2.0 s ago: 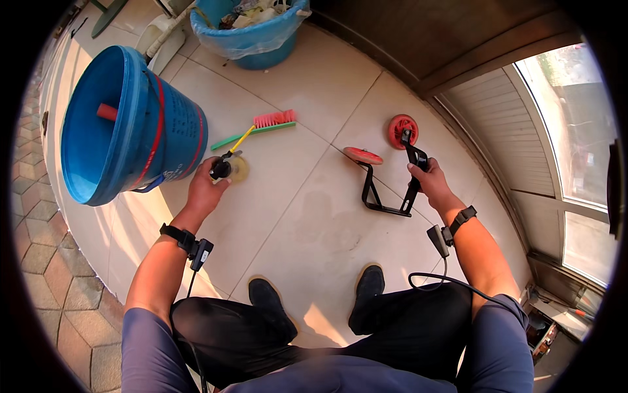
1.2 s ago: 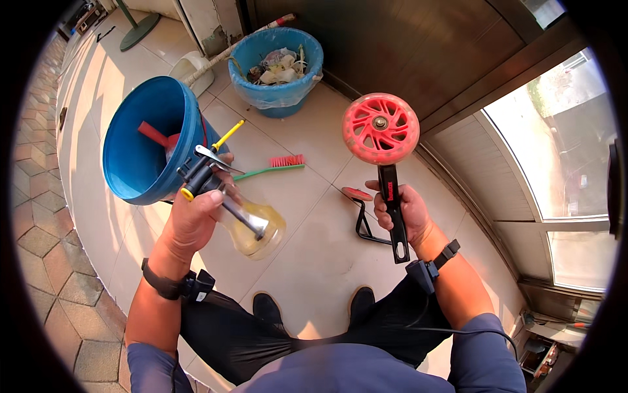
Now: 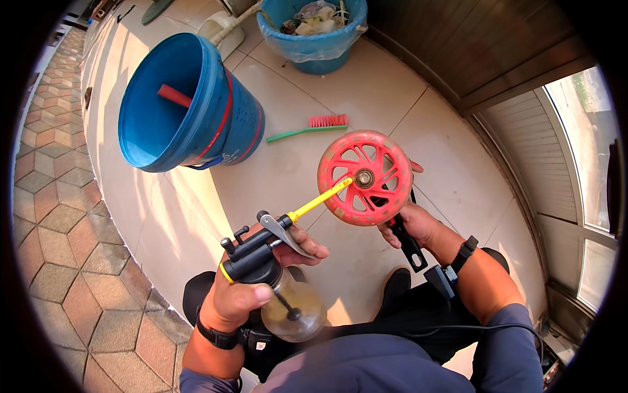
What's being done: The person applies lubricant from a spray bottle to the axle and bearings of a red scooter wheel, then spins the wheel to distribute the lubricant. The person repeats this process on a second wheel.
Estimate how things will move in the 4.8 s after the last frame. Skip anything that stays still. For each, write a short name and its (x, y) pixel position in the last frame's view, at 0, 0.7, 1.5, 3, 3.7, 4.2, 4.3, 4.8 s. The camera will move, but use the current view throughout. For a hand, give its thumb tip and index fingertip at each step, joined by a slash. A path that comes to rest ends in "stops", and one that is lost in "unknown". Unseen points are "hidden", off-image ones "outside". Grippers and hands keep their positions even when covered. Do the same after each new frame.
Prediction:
oil spray bottle with yellow nozzle: (272, 270) (276, 274) (285, 271) (315, 270) (320, 271) (322, 266) stops
red wheel on black bracket: (367, 183) (364, 186) (368, 168) (376, 154) (366, 158) stops
left hand: (267, 293)/(297, 230) (281, 292)/(303, 231) (301, 288)/(308, 223) (330, 280)/(333, 237) (336, 281)/(340, 239) (336, 278)/(342, 234) unknown
right hand: (382, 202)/(373, 218) (381, 204)/(386, 226) (386, 194)/(384, 211) (383, 187)/(385, 211) (377, 194)/(359, 207) stops

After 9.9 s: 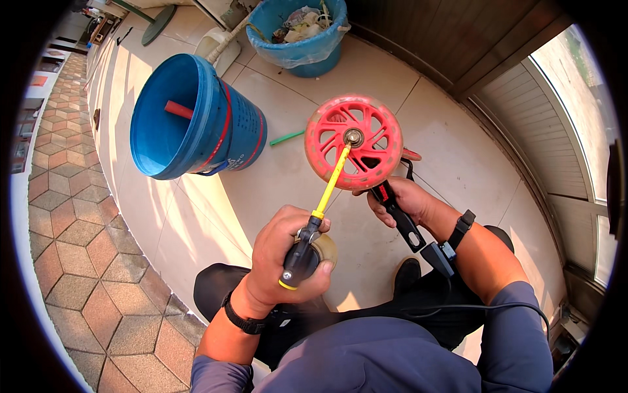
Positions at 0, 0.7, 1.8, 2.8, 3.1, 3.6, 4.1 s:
oil spray bottle with yellow nozzle: (306, 252) (295, 253) (289, 255) (298, 258) (303, 257) (308, 251) (310, 248)
left hand: (324, 263)/(321, 225) (313, 264)/(307, 227) (308, 268)/(302, 229) (318, 271)/(314, 233) (321, 269)/(318, 230) (327, 264)/(322, 227) (328, 261)/(324, 223)
right hand: (373, 182)/(356, 195) (371, 188)/(373, 211) (371, 189)/(383, 214) (371, 191)/(355, 203) stops

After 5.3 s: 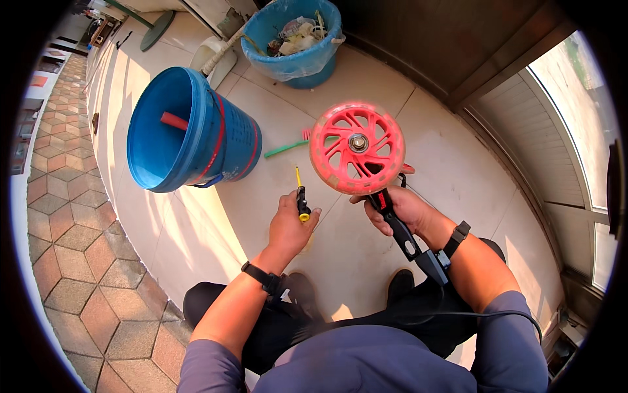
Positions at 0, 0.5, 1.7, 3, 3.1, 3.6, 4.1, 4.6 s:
oil spray bottle with yellow nozzle: (303, 206) (337, 216) hidden (329, 232) stops
red wheel on black bracket: (359, 152) (367, 161) (353, 164) (349, 171) (351, 168) (347, 163) stops
left hand: (316, 213)/(298, 192) (341, 233)/(327, 210) (324, 208)/(331, 204) (289, 171)/(315, 189) (319, 205)/(338, 218) (342, 220)/(343, 231) (343, 226)/(345, 231) (325, 209)/(337, 217)
right hand: (370, 192)/(355, 202) (372, 194)/(370, 216) (361, 187)/(369, 220) (364, 194)/(359, 220) (362, 191)/(363, 220) unknown

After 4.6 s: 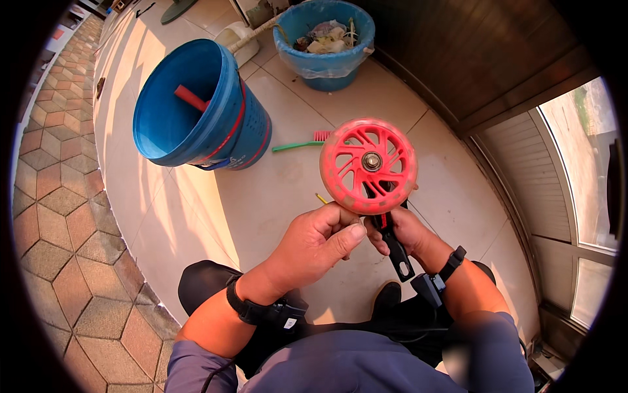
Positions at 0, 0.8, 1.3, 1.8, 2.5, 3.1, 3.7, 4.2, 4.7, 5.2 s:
red wheel on black bracket: (370, 171) (362, 175) (360, 174) (359, 174) (359, 171) (365, 169) (358, 175) stops
left hand: (346, 213)/(353, 224) (302, 165)/(321, 178) (303, 177)/(320, 183) (303, 168)/(321, 189) (350, 223)/(354, 234) (320, 193)/(328, 210) (302, 165)/(319, 181) (305, 162)/(322, 180) (326, 181)/(338, 196) (310, 159)/(308, 119)
right hand: (374, 205)/(366, 230) (371, 205)/(361, 231) (370, 204)/(358, 226) (369, 206)/(352, 223) (369, 201)/(373, 233) (371, 202)/(354, 220) stops

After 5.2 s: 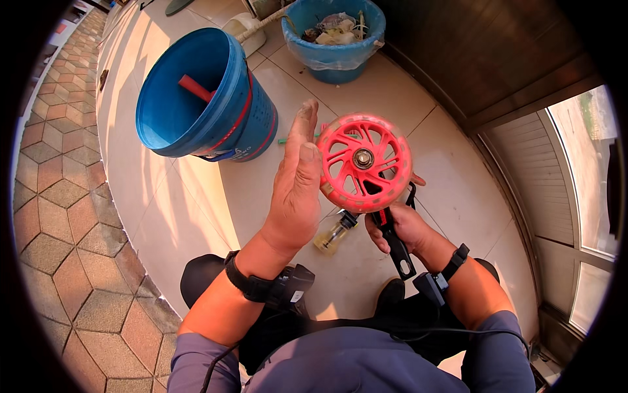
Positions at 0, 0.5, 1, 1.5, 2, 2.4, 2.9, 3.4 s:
red wheel on black bracket: (365, 167) (388, 142) (421, 122) (408, 122) (402, 121) (388, 129) (377, 149) (366, 161)
left hand: (313, 153)/(312, 111) (339, 167)/(311, 108) (407, 206)/(385, 128) (397, 141)/(361, 70) (448, 236)/(458, 170) (403, 190)/(354, 105) (380, 209)/(316, 109) (374, 234)/(309, 106)
right hand: (374, 205)/(355, 218) (385, 190)/(362, 199) (402, 175)/(382, 183) (398, 179)/(376, 187) (393, 175)/(372, 187) (386, 186)/(378, 201) (378, 196)/(376, 223) (375, 201)/(368, 225)

